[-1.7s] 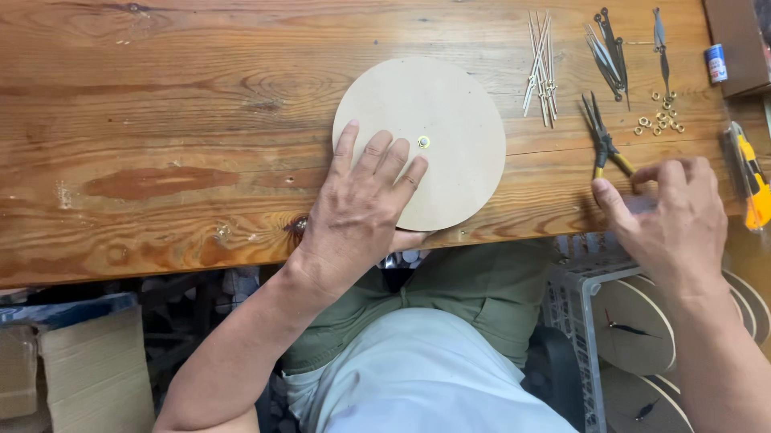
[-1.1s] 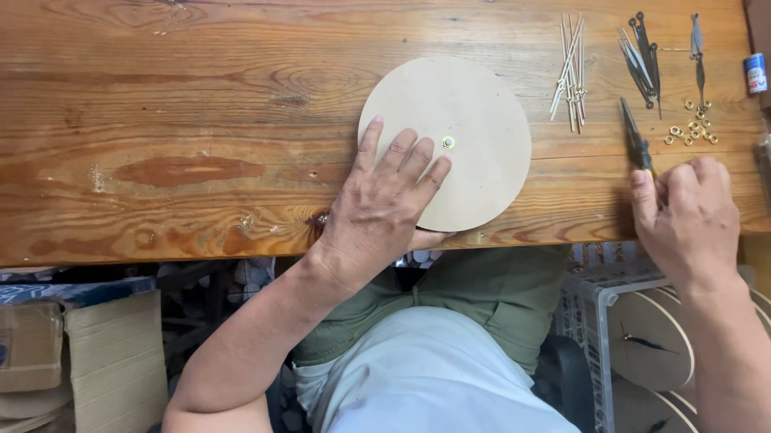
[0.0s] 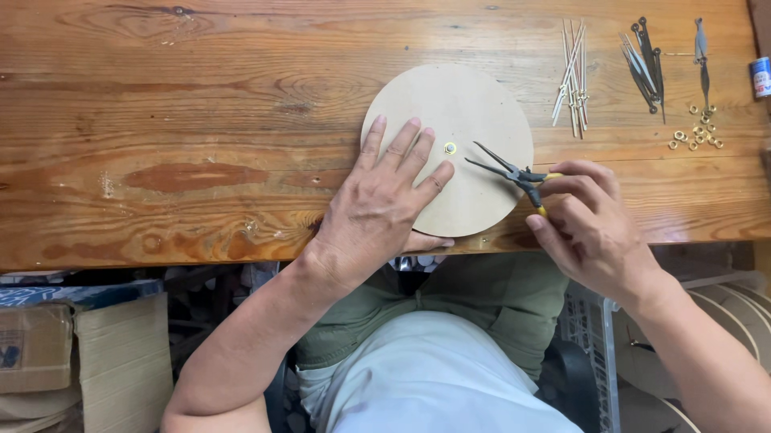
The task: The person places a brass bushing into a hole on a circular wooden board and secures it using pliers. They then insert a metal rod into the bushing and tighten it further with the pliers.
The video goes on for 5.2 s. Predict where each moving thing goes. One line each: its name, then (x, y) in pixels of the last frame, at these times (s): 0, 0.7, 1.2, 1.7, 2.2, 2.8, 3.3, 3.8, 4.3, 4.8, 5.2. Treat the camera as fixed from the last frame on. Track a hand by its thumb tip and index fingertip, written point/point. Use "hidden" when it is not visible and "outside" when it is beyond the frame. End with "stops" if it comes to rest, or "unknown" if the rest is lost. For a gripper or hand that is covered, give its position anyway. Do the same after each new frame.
yellow-handled needle-nose pliers: (519, 177) (503, 173) (504, 171) (505, 166) (506, 165) stops
left hand: (451, 244)/(448, 164) (452, 243)/(447, 163) (450, 244)/(446, 162) (450, 240)/(446, 162) (452, 241)/(445, 163) (454, 242)/(446, 162) (453, 242)/(446, 162) (455, 241)/(446, 164) (437, 244)/(450, 161) (439, 241)/(458, 156) (428, 244)/(450, 159)
right hand: (532, 218)/(549, 218) (520, 210)/(530, 203) (519, 214)/(536, 207) (525, 211)/(537, 196) (528, 207)/(545, 200) (533, 203)/(541, 193) (529, 195)/(543, 181) (524, 192)/(539, 186) stops

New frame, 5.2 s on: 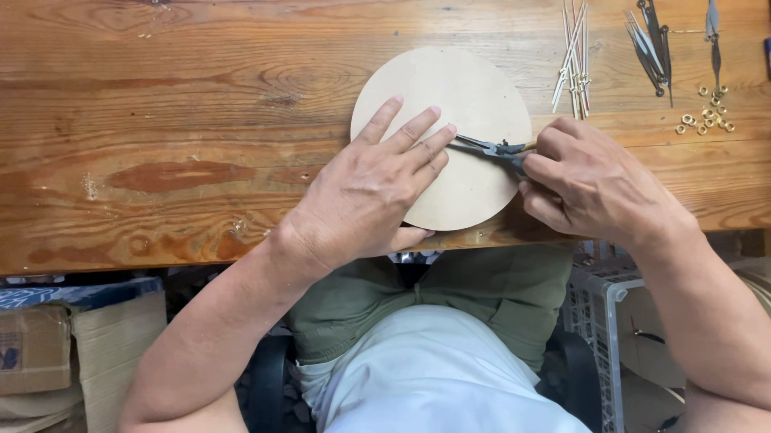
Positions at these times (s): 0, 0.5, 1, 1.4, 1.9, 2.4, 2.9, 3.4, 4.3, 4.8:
yellow-handled needle-nose pliers: (501, 150) (495, 154) (496, 154) (494, 158) (496, 156) (495, 157) (494, 159) stops
left hand: (423, 240)/(444, 151) (420, 236)/(441, 154) (426, 236)/(439, 155) (432, 238)/(438, 154) (436, 239)/(441, 155) (463, 248)/(442, 151) (465, 237)/(433, 168) (497, 230)/(445, 168) (494, 225)/(432, 166) (440, 238)/(398, 105)
right hand: (522, 179)/(542, 180) (505, 186)/(494, 140) (509, 176)/(492, 141) (505, 183)/(494, 147) (508, 178)/(494, 141) (506, 181)/(493, 145) (504, 184)/(491, 149) (503, 186)/(493, 151) stops

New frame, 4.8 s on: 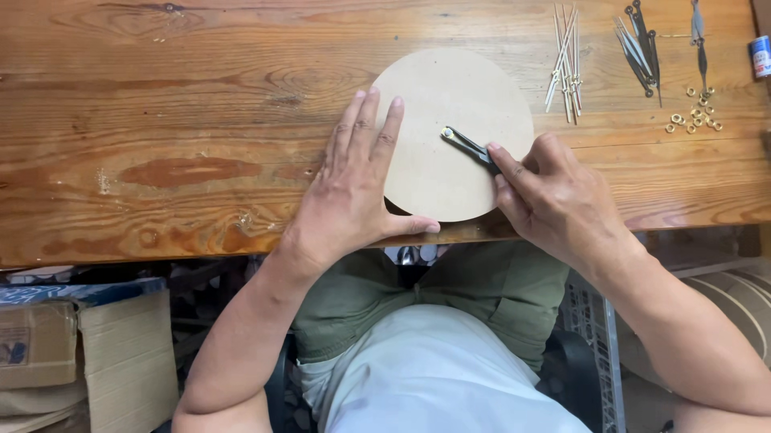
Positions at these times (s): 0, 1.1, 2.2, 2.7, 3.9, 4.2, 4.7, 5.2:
left hand: (439, 231)/(398, 102) (477, 226)/(401, 132) (474, 230)/(400, 133) (442, 233)/(399, 105) (455, 241)/(384, 114) (443, 225)/(383, 102) (469, 245)/(391, 155) (443, 225)/(389, 118)
right hand: (500, 182)/(493, 146) (506, 178)/(531, 167) (501, 180)/(537, 192) (503, 178)/(495, 145) stops

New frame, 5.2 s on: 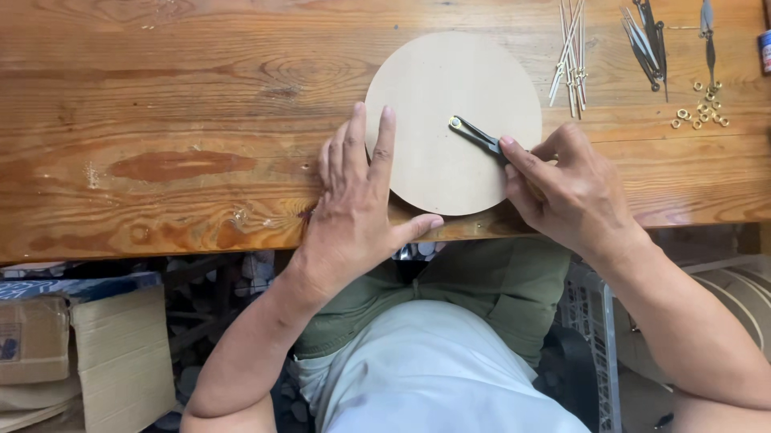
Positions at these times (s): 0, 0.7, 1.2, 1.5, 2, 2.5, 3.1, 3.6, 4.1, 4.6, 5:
yellow-handled needle-nose pliers: (501, 149) (504, 149) (514, 142) (519, 141) (513, 141) (510, 139) (511, 141) (514, 141) (513, 142) (512, 144) (540, 154)
left hand: (444, 221)/(389, 111) (447, 218)/(399, 99) (445, 224)/(412, 98) (447, 224)/(411, 100) (449, 222)/(412, 100) (450, 222)/(411, 101) (451, 223)/(413, 103) (479, 186)/(455, 111) (464, 121)/(457, 126) (461, 137)/(461, 110) (451, 246)/(450, 93)
right hand: (514, 169)/(504, 140) (510, 174)/(508, 139) (522, 167)/(554, 166) (530, 166)/(565, 168) (519, 160)/(558, 167) (523, 162)/(516, 128) (530, 167)/(544, 143) (525, 166)/(554, 168) (525, 168)/(554, 166) (527, 178)/(554, 171) (556, 182)/(570, 166)

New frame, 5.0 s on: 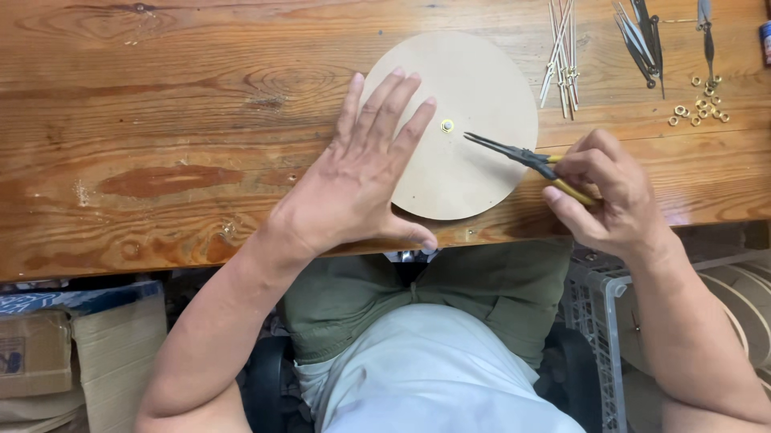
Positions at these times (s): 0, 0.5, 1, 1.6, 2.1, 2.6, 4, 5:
round wooden board with brass center fitting: (449, 125) (449, 104) (472, 116) (461, 101) (464, 103) (442, 129) (426, 172) (429, 172)
yellow-handled needle-nose pliers: (530, 159) (630, 109) (571, 143) (529, 145) (521, 155) (554, 55) (564, 201) (504, 192)
left hand: (441, 256)/(433, 102) (443, 188)/(431, 133) (459, 211)/(432, 162) (433, 208)/(413, 158) (439, 206)/(418, 159) (405, 191)/(433, 173) (386, 205)/(394, 169) (387, 198)/(402, 163)
right hand: (547, 188)/(561, 170) (641, 156)/(640, 150) (531, 143)/(533, 106) (490, 135)/(499, 95) (464, 141)/(500, 92) (516, 142)/(482, 98) (560, 212)/(554, 186) (510, 215)/(537, 214)

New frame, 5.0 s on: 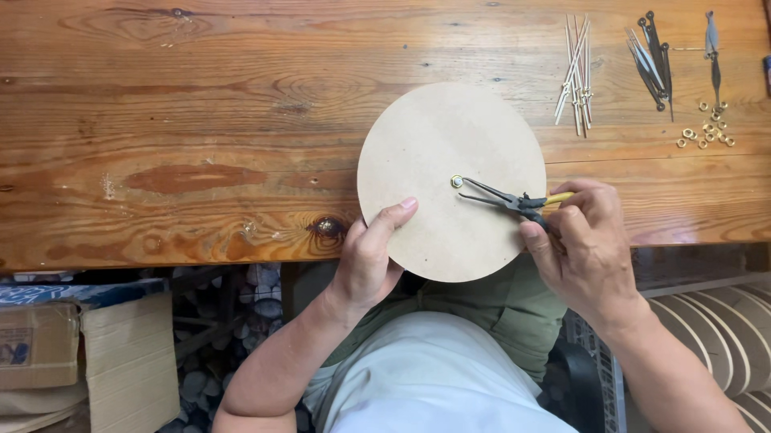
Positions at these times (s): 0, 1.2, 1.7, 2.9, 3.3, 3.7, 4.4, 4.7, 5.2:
yellow-handled needle-nose pliers: (522, 204) (522, 204) (514, 204) (508, 207) (510, 206) (509, 205) (505, 204) stops
left hand: (411, 205)/(424, 173) (410, 205)/(426, 176) (380, 184)/(406, 156) (398, 198)/(347, 197) (440, 208)/(436, 174) (464, 197)/(454, 192) (464, 195)/(451, 190) (455, 252)/(459, 166) (423, 294)/(424, 142)
right hand: (527, 226)/(553, 227) (527, 211)/(560, 238) (522, 215)/(550, 236) (515, 216)/(547, 235) (515, 216)/(548, 233) (514, 216)/(544, 229) (512, 215)/(505, 193) stops

